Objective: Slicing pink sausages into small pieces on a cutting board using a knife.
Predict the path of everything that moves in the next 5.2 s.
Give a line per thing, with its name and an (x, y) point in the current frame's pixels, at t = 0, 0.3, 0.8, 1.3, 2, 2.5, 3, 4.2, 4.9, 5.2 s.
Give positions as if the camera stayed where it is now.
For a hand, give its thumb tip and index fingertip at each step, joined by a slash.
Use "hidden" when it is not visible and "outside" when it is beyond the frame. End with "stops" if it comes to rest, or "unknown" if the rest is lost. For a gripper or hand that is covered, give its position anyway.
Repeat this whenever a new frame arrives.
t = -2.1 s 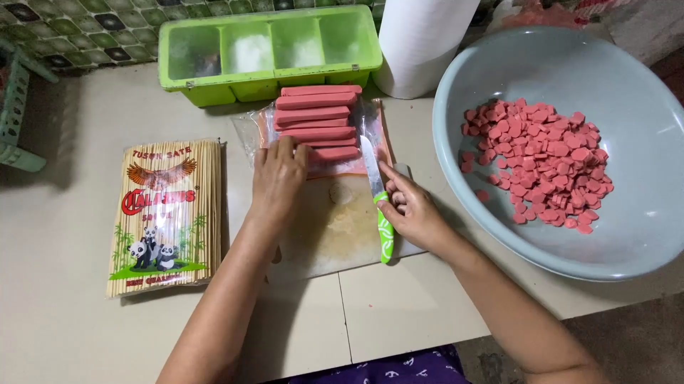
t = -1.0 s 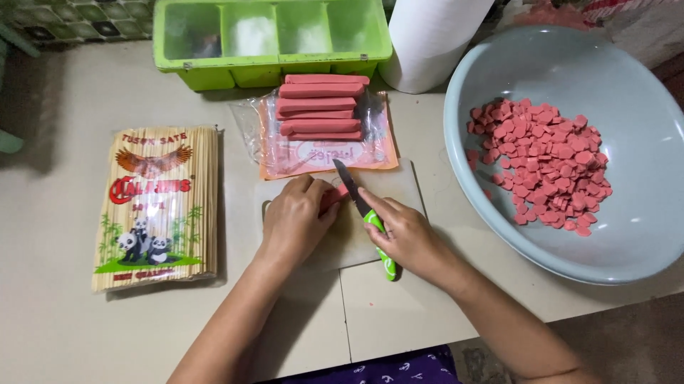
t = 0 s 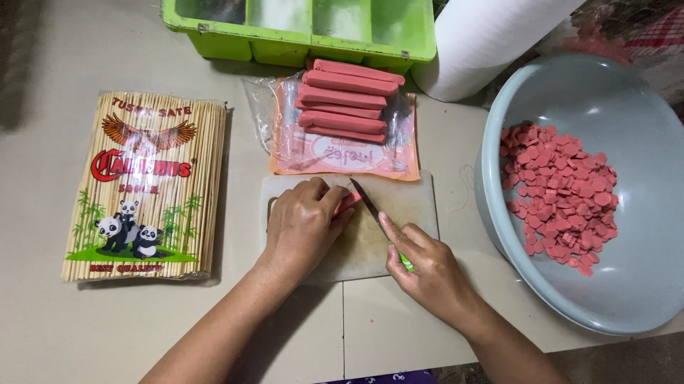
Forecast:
green-handled knife: (389, 234) (389, 235) (387, 238) (387, 238) (385, 238) (387, 239) (394, 245) (399, 245) (391, 246) (390, 244)
left hand: (349, 201)/(333, 203) (350, 202)/(334, 202) (349, 201)/(333, 203) (345, 203)/(334, 201) (337, 216)/(340, 194) (341, 210)/(340, 193) (350, 200)/(332, 202) (346, 201)/(327, 207) stops
right hand: (395, 248)/(381, 214) (394, 250)/(379, 216) (393, 250)/(378, 217) (394, 251)/(379, 217) (393, 253)/(373, 220) (396, 254)/(375, 222) (404, 262)/(383, 226) (401, 249)/(386, 215) (393, 254)/(379, 220) (393, 254)/(379, 220)

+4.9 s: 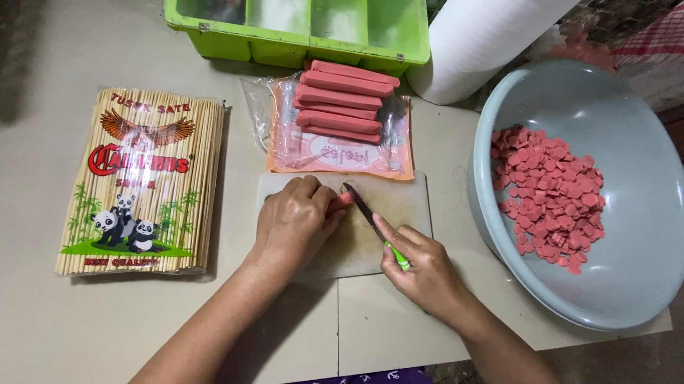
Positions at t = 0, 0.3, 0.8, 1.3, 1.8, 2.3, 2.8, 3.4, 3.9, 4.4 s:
green-handled knife: (386, 241) (384, 239) (386, 239) (378, 240) (374, 242) (375, 245) (372, 241) (373, 242) (388, 241) (377, 239)
left hand: (339, 207)/(320, 207) (339, 202)/(323, 205) (340, 205)/(327, 204) (340, 198)/(324, 201) (338, 195)/(328, 198) (337, 192)/(326, 198) (336, 193)/(330, 195) (337, 199)/(326, 197) (335, 210)/(327, 191) (333, 211)/(328, 196)
right hand: (388, 249)/(374, 215) (387, 249)/(374, 215) (389, 248)/(377, 215) (383, 249)/(369, 216) (380, 255)/(365, 220) (383, 257)/(367, 222) (376, 251)/(362, 218) (375, 256)/(363, 220) (387, 248)/(371, 216) (382, 250)/(364, 220)

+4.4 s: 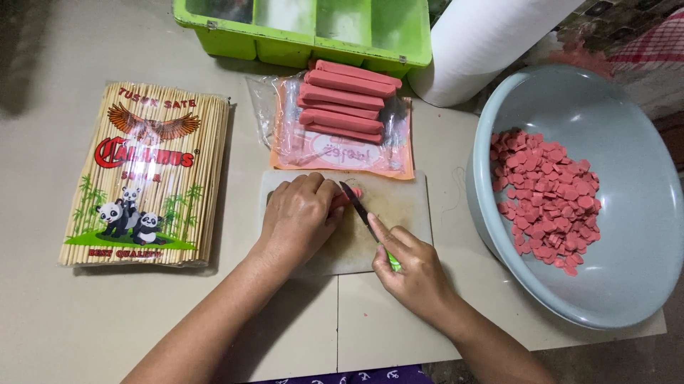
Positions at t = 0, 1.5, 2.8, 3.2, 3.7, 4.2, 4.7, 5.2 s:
green-handled knife: (379, 238) (375, 243) (394, 238) (409, 235) (379, 242) (372, 241) stops
right hand: (384, 249)/(367, 218) (380, 257)/(365, 222) (394, 244)/(384, 214) (413, 232)/(388, 209) (381, 252)/(366, 217) (378, 253)/(361, 220) (381, 249)/(367, 213) (376, 253)/(361, 218)

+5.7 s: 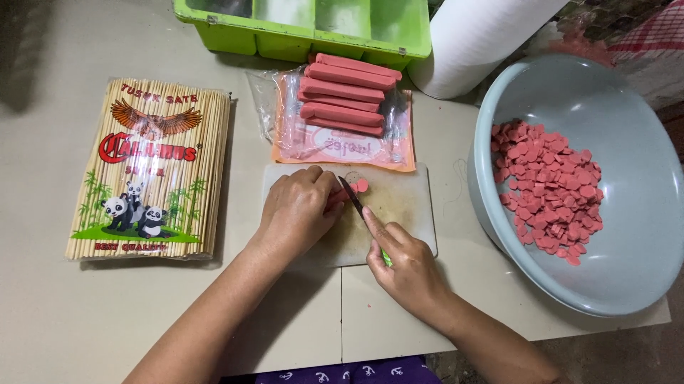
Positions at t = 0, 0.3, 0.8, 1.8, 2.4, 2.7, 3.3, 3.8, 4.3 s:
green-handled knife: (373, 234) (372, 234) (372, 235) (390, 233) (378, 230) (376, 232) (371, 233) (369, 232) (382, 235)
right hand: (379, 245)/(362, 210) (376, 244)/(360, 211) (377, 246)/(359, 215) (387, 234)/(377, 202) (383, 242)/(366, 208) (381, 243)/(362, 209) (377, 247)/(359, 213) (373, 246)/(357, 212) (382, 245)/(365, 206)

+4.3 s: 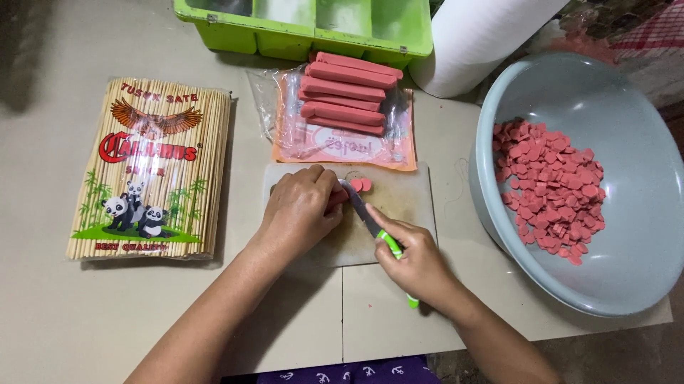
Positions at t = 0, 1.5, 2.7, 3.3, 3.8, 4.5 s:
green-handled knife: (383, 235) (373, 230) (370, 233) (367, 234) (383, 229) (377, 229)

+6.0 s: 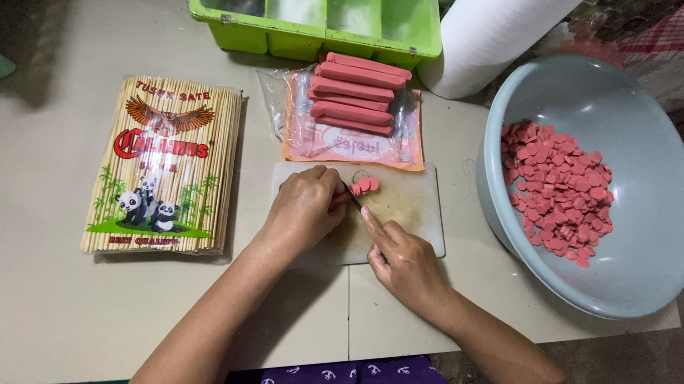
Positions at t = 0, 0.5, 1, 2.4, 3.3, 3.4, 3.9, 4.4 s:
green-handled knife: (374, 230) (376, 231) (386, 231) (382, 231) (377, 233) (376, 235) (373, 236) (391, 235)
right hand: (379, 243)/(361, 210) (379, 244)/(361, 212) (386, 237)/(373, 201) (386, 238)/(371, 205) (383, 247)/(364, 213) (381, 249)/(362, 214) (375, 253)/(363, 217) (391, 246)/(376, 209)

